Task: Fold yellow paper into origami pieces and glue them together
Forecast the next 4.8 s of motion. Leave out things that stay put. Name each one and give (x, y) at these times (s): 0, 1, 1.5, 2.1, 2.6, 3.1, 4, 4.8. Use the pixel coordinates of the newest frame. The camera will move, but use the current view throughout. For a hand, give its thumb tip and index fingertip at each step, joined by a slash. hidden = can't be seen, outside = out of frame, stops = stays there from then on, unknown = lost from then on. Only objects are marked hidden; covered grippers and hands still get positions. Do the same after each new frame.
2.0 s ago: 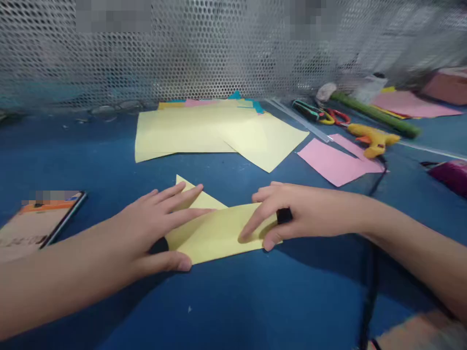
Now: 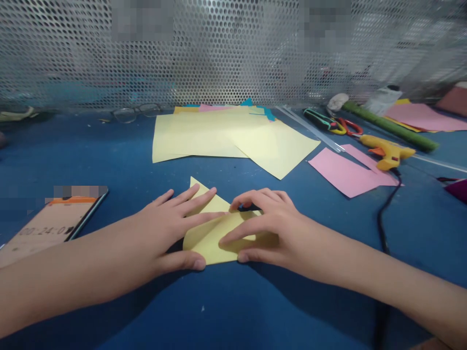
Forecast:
folded yellow paper sheet: (217, 233) (207, 237) (203, 238) (198, 242) (200, 253) (177, 214) (195, 207) (199, 179)
left hand: (210, 260)/(226, 209) (181, 277)/(210, 192) (176, 261)/(205, 189) (176, 277)/(204, 223) (179, 208)/(190, 226) (120, 158)/(145, 181) (173, 199)/(187, 211) (153, 152)/(158, 165)
right hand: (234, 258)/(222, 249) (190, 270)/(178, 231) (177, 281)/(181, 205) (197, 273)/(194, 252) (206, 220)/(202, 226) (242, 186)/(243, 191) (230, 209)/(226, 222) (254, 176)/(254, 187)

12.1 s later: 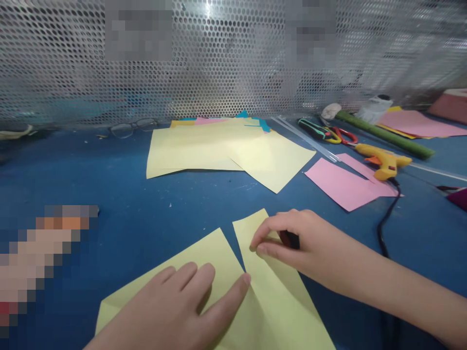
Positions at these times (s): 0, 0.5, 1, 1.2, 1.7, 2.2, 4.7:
folded yellow paper sheet: (219, 297) (221, 289) (216, 290) (216, 291) (215, 294) (207, 295) hidden
narrow yellow paper strip: (283, 287) (272, 247) (275, 252) (277, 253) (280, 256) (282, 257) (323, 168)
left hand: outside/(244, 279) (223, 339)/(238, 255) (223, 347)/(242, 262) outside/(245, 264) outside/(254, 273) unknown
right hand: (258, 245)/(253, 256) (258, 230)/(246, 240) (266, 255)/(257, 265) (268, 256)/(258, 265) (272, 255)/(260, 265) (284, 273)/(280, 281) (275, 194)/(271, 187)

